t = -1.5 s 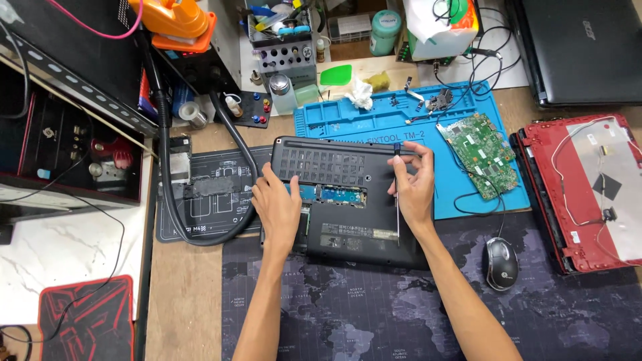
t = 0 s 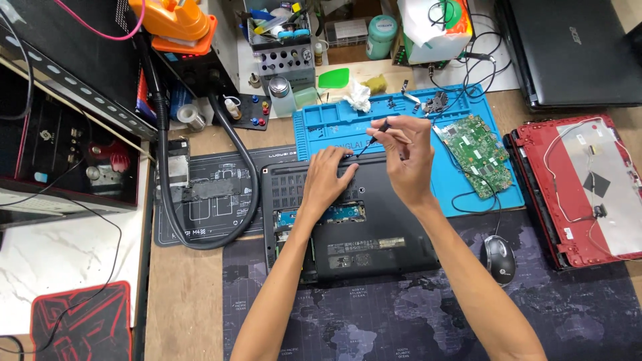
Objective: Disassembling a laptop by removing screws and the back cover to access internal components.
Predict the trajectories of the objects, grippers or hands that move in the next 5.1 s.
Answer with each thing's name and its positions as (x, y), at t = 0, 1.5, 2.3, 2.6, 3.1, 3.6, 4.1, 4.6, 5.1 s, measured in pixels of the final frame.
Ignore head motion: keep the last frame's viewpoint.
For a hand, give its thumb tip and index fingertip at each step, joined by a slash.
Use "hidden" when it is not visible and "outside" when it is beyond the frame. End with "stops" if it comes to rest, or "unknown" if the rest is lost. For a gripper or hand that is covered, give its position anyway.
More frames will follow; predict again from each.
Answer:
black precision screwdriver: (373, 138) (360, 131) (365, 133) (363, 133) (364, 135) (364, 134) (363, 136) (359, 137) (357, 139)
right hand: (379, 130)/(390, 120) (357, 119)/(364, 110) (368, 120)/(379, 111) (366, 120)/(374, 109) (366, 120)/(379, 113) (360, 125)/(375, 113) (360, 125)/(370, 113) (357, 129)/(365, 120) (356, 136)/(362, 126)

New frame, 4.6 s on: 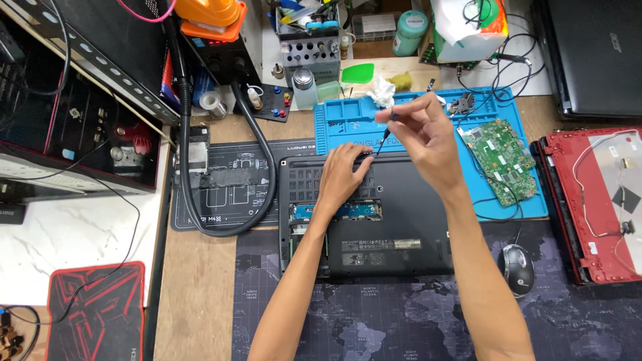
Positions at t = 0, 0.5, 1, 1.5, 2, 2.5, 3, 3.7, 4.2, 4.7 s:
black precision screwdriver: (386, 133) (384, 135) (389, 132) (389, 135) (391, 131) (394, 131) (417, 133) (400, 176) stops
left hand: (371, 159)/(372, 151) (372, 158)/(372, 152) (371, 159)/(372, 152) (371, 159)/(373, 152) (372, 159)/(372, 152) (371, 159)/(373, 151) (372, 160)/(373, 156) (372, 160)/(371, 159) (335, 136)/(337, 136) (371, 153)/(373, 146)
right hand: (385, 125)/(394, 116) (383, 132)/(390, 122) (391, 120)/(401, 109) (389, 123)/(405, 114) (394, 121)/(401, 110) (397, 118)/(407, 108) (433, 121)/(458, 109) (409, 167)/(422, 159) (403, 165)/(422, 156) (400, 167)/(421, 161)

